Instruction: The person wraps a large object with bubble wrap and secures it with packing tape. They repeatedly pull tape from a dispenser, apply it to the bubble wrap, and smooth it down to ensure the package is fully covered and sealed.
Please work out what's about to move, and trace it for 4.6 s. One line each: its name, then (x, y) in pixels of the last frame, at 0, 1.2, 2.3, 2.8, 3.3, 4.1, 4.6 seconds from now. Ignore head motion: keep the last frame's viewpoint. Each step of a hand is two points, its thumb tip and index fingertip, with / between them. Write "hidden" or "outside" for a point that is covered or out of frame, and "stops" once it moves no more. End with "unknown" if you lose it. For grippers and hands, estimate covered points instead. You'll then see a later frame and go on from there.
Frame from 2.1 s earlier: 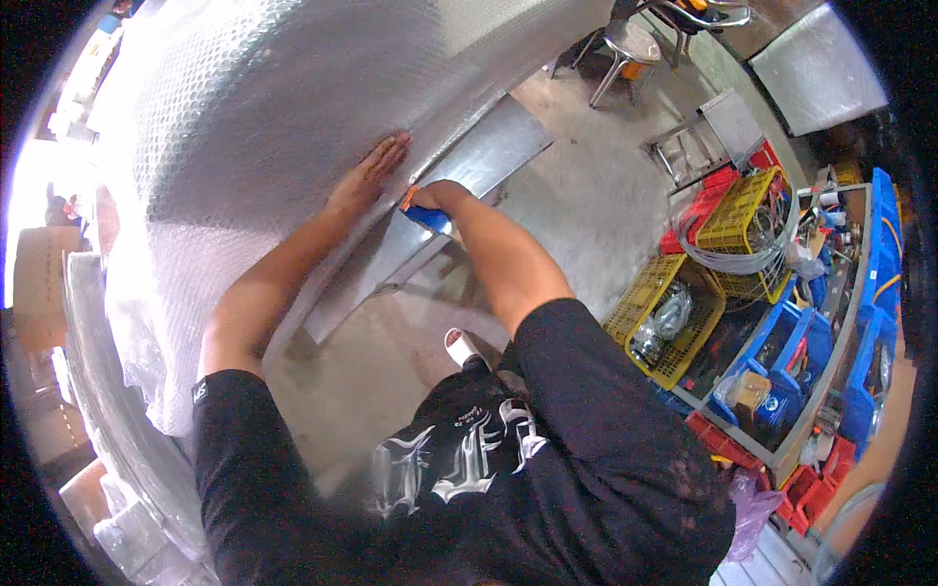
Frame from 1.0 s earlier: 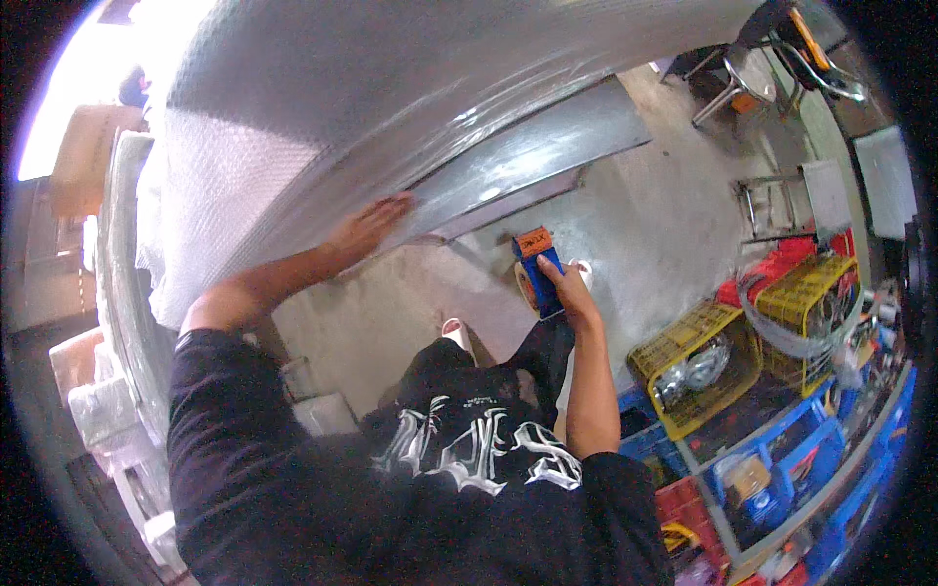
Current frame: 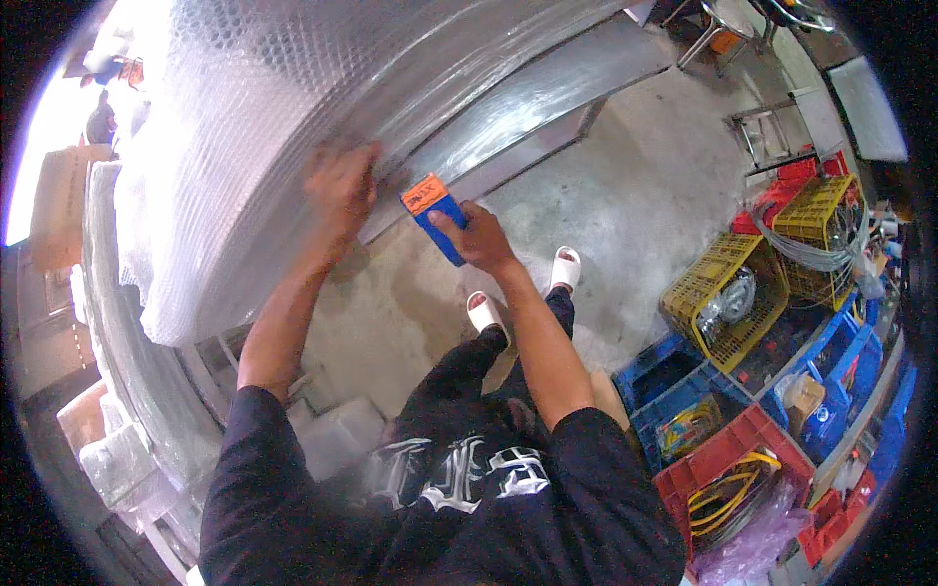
blue and orange tape dispenser: (437, 217) (425, 198) (482, 340) (314, 284) (312, 268) (340, 268) (350, 260)
large bubble wrap sheet: (300, 125) (285, 100) (250, 193) (237, 198) (239, 202) (254, 185) (254, 167)
left hand: (369, 164)/(375, 146) (369, 179)/(405, 150) (364, 264)/(379, 234) (248, 277)/(257, 244) (244, 271)/(255, 242) (298, 288)/(320, 265) (286, 268)/(309, 245)
right hand: (427, 217)/(443, 216) (403, 183)/(434, 183) (477, 330)/(485, 335) (311, 291)/(330, 282) (304, 272)/(322, 267) (328, 266)/(343, 266) (347, 238)/(355, 251)

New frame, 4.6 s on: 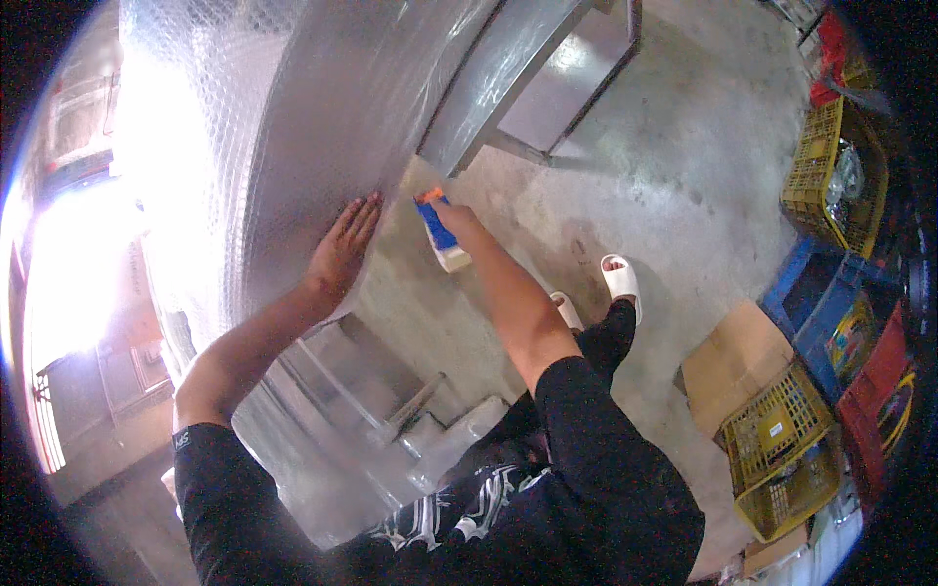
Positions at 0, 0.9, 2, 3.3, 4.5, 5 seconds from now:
blue and orange tape dispenser: (440, 229) (488, 300) (386, 287) (595, 288) (444, 385) (425, 414)
large bubble wrap sheet: (286, 132) (284, 174) (284, 174) (284, 174) (169, 210) (165, 219)
left hand: (360, 245)/(380, 209) (373, 294)/(368, 245) (277, 295)/(263, 292) (440, 332)/(456, 319) (190, 259)/(202, 254) (199, 275)/(210, 264)
right hand: (429, 202)/(443, 219) (482, 305)/(493, 296) (379, 290)/(385, 274) (586, 274)/(587, 296) (441, 381)/(443, 382) (422, 422)/(434, 411)

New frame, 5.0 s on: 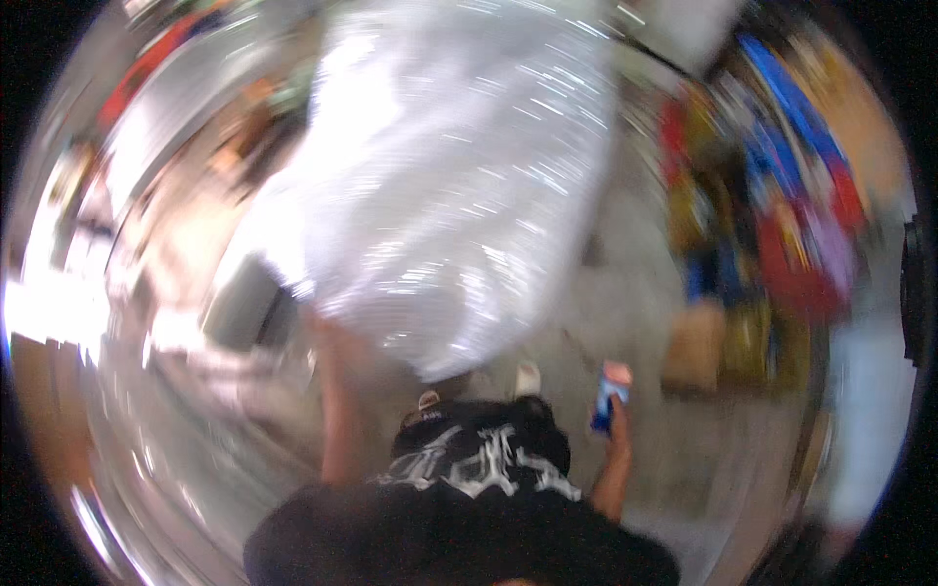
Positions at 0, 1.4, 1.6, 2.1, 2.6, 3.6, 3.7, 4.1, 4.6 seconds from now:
large bubble wrap sheet: (447, 183) (417, 177) (434, 182) (409, 167) (439, 197) (455, 222) (459, 213) (457, 200) (448, 194)
left hand: (346, 309)/(353, 303) (343, 258)/(368, 263) (295, 219)/(311, 217) (319, 255)/(353, 238) (323, 263)/(361, 242) (441, 364)/(460, 357) (457, 363)/(472, 355) (466, 334)/(487, 340) (401, 334)/(414, 334)
right hand: (618, 392)/(609, 396) (262, 412)/(269, 380) (475, 355)/(475, 353) (464, 308)/(510, 313) (496, 331)/(516, 328) (519, 320)/(504, 295) (537, 331)/(512, 311) (495, 330)/(502, 319) (537, 264)/(517, 220)

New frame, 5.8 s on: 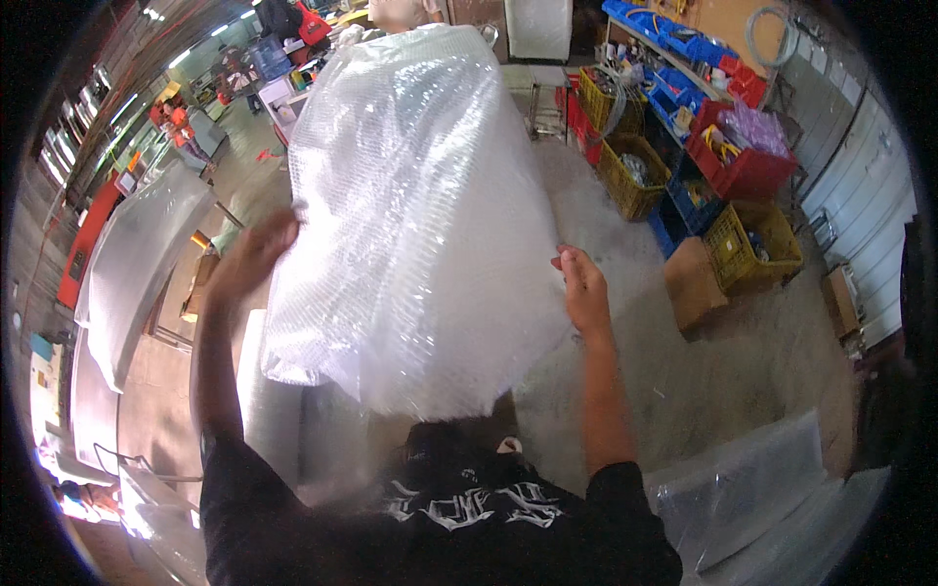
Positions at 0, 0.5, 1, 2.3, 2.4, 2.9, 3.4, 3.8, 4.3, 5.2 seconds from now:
large bubble wrap sheet: (418, 227) (397, 184) (366, 158) (420, 187) (430, 192) (481, 156) (483, 125) (464, 100) (441, 93) (451, 86)
left hand: (290, 242)/(298, 219) (323, 97)/(320, 114) (321, 128)/(331, 135) (211, 227)/(209, 229) (194, 229)/(190, 227) (463, 107)/(436, 97) (451, 77)/(438, 78) (434, 51)/(405, 59) (405, 74)/(380, 82) (384, 77)/(369, 83)
right hand: (565, 255)/(560, 251) (487, 123)/(502, 137) (518, 97)/(547, 81) (368, 68)/(380, 39) (388, 93)/(384, 58) (669, 155)/(661, 150) (684, 136)/(681, 141) (605, 86)/(606, 92) (422, 37)/(414, 38) (421, 30)/(410, 33)

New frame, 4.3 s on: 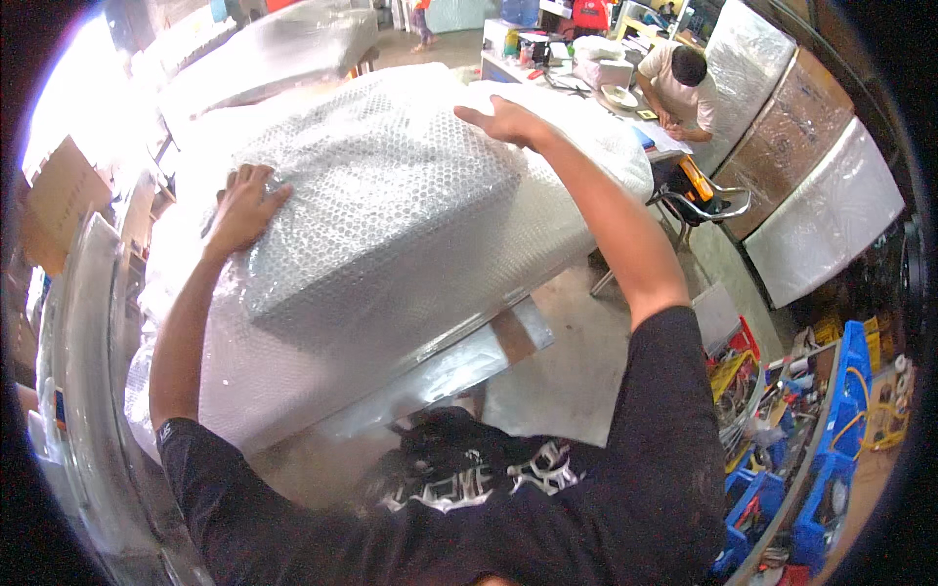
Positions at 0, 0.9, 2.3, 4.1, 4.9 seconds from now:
large bubble wrap sheet: (381, 234) (416, 235) (239, 322) (153, 348) (161, 363)
left hand: (286, 188)/(266, 172) (249, 178)/(239, 173) (192, 293)/(187, 276) (144, 392)/(150, 414) (156, 367)/(175, 379)
right hand: (456, 120)/(497, 108) (439, 109)/(442, 99) (289, 223)/(308, 178) (173, 479)/(188, 490) (180, 447)/(188, 461)

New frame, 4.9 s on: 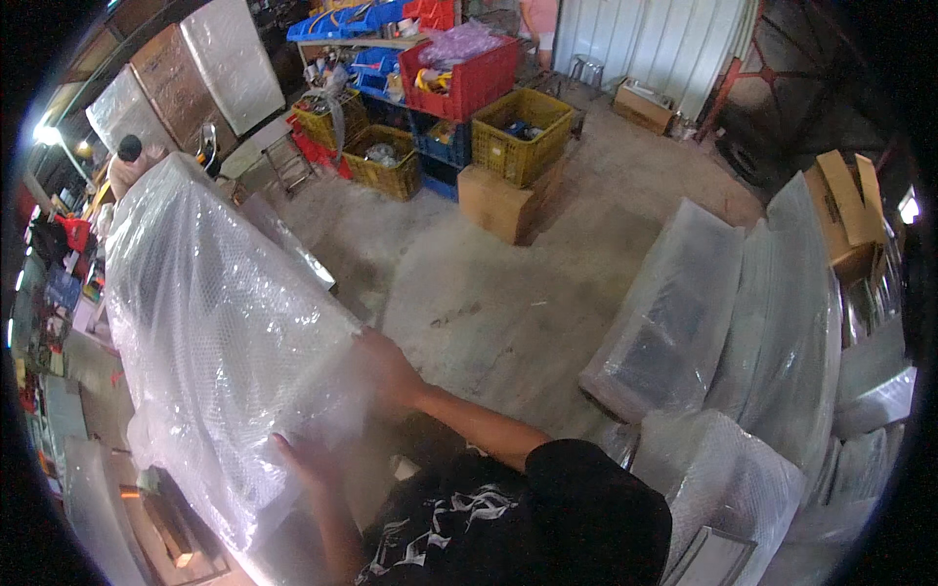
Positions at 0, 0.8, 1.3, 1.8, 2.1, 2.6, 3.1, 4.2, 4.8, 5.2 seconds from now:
large bubble wrap sheet: (227, 337) (249, 361) (245, 359) (244, 353) (249, 366) (259, 371) (271, 380) (259, 399) (259, 386) (252, 376)
left hand: (281, 437)/(294, 415) (328, 474)/(326, 443) (318, 498)/(312, 484) (411, 441)/(407, 438) (405, 446)/(399, 441) (407, 440)/(395, 433) (409, 407)/(401, 407) (266, 525)/(266, 509) (263, 507)/(272, 503) (272, 517)/(285, 508)
right hand: (360, 371)/(355, 335) (371, 384)/(375, 349) (371, 385)/(370, 344) (354, 400)/(354, 357) (327, 394)/(335, 355) (371, 418)/(378, 385) (396, 427)/(398, 402) (387, 343)/(389, 345) (391, 349)/(392, 354) (397, 352)/(398, 360)

